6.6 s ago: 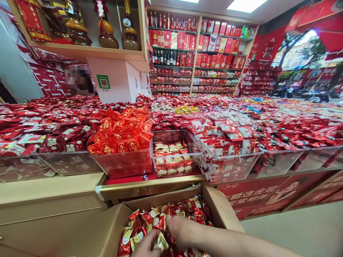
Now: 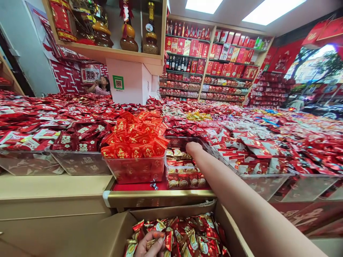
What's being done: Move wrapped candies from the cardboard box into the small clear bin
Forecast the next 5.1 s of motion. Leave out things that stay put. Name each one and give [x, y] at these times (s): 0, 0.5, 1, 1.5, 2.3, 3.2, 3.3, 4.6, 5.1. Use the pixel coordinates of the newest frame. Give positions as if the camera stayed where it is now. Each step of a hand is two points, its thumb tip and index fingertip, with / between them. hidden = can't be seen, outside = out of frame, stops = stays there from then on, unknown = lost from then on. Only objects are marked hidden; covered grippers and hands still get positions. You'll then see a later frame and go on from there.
red and gold wrapped candy: hidden hidden [185, 158] [155, 226] [155, 222] [152, 221] [152, 223] hidden hidden
right hand: [185, 149]/[187, 146] [190, 143]/[190, 143] [189, 150]/[186, 148] [163, 230]/[162, 217] [161, 232]/[163, 233] [157, 229]/[159, 226] [155, 230]/[159, 227] [188, 150]/[190, 147] [195, 147]/[194, 145]

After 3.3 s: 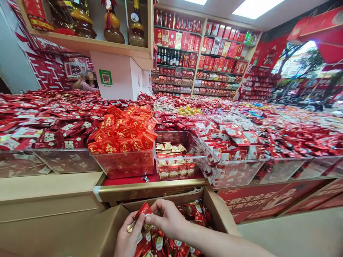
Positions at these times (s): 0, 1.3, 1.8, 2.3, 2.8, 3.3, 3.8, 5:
red and gold wrapped candy: hidden hidden hidden hidden [140, 235] [140, 221] [142, 216] [147, 214]
right hand: [144, 219]/[149, 216] [178, 144]/[180, 142] [184, 141]/[183, 139] [183, 147]/[181, 148] [138, 250]/[143, 243] [147, 226]/[154, 227] [150, 218]/[152, 221] [150, 211]/[152, 217]

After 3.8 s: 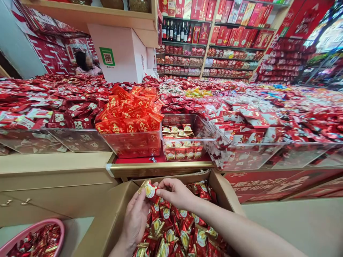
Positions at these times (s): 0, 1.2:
left hand: [145, 188]/[151, 180] [153, 193]/[152, 187]

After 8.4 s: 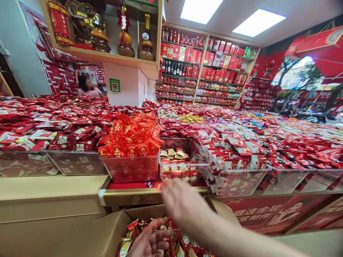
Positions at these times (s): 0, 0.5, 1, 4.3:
left hand: [151, 225]/[161, 225] [147, 223]/[149, 221] [146, 222]/[150, 217] [157, 244]/[157, 233]
right hand: [168, 200]/[161, 190] [158, 244]/[157, 246] [159, 228]/[161, 217] outside

